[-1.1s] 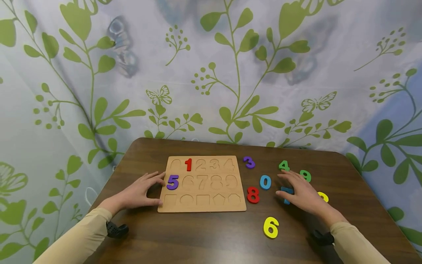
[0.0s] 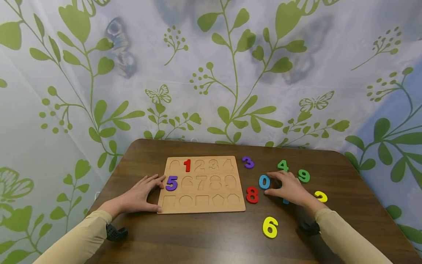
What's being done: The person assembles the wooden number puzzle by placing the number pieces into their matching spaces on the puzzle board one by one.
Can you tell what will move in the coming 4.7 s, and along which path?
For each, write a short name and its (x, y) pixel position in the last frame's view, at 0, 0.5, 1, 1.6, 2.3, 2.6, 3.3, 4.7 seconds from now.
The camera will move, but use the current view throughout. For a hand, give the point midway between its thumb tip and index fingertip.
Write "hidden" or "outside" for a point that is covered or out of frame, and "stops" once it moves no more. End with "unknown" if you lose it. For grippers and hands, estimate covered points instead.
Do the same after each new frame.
blue number 0 piece: (264, 182) (264, 182) (264, 182) (264, 182) (263, 180) (258, 175) (226, 168) (178, 165)
right hand: (270, 183) (268, 183) (268, 183) (269, 183) (268, 182) (263, 176) (229, 169) (181, 165)

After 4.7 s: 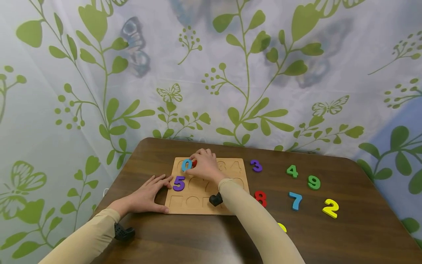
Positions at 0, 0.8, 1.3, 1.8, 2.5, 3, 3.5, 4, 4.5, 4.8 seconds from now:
right hand: (189, 166) (186, 167) (184, 168) (185, 167) (211, 151) (247, 153) (298, 173) (329, 198) (336, 204) (337, 205)

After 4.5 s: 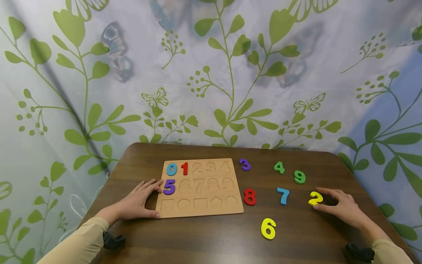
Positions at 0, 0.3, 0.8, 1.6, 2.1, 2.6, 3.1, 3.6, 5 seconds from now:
yellow number 2 piece: (315, 199) (315, 199) (315, 199) (316, 198) (316, 198) (316, 198) (312, 191) (292, 180) (226, 163)
right hand: (321, 197) (322, 198) (323, 199) (323, 200) (323, 200) (323, 200) (318, 193) (297, 182) (229, 166)

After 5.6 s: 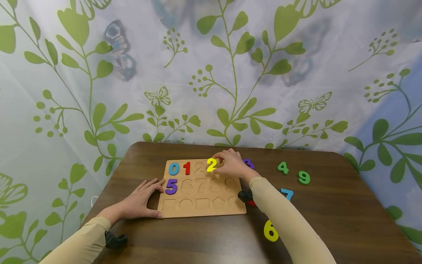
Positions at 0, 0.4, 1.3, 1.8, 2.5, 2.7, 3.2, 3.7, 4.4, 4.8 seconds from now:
yellow number 2 piece: (212, 165) (205, 166) (201, 167) stops
right hand: (215, 167) (209, 168) (204, 168) (203, 168) (202, 169) (202, 169) (202, 169) (209, 163) (242, 154) (253, 158)

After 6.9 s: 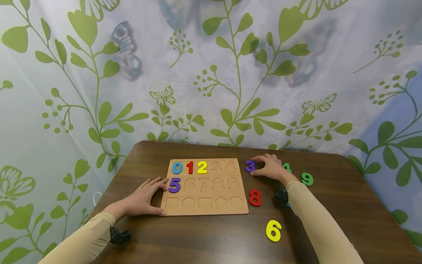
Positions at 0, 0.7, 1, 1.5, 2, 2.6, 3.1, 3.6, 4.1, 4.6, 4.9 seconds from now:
purple number 3 piece: (251, 166) (250, 166) (250, 166) (250, 166) (246, 163) (237, 163) (228, 164) (221, 165) (218, 166) stops
right hand: (255, 166) (254, 167) (254, 167) (254, 167) (250, 164) (240, 165) (232, 166) (224, 167) (220, 168) stops

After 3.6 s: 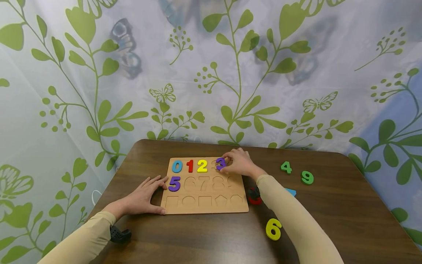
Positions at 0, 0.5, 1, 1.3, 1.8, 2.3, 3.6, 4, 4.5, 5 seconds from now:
right hand: (224, 165) (220, 166) (220, 167) (220, 166) (220, 167) (221, 166) (266, 159) (284, 165) (293, 168) (293, 167)

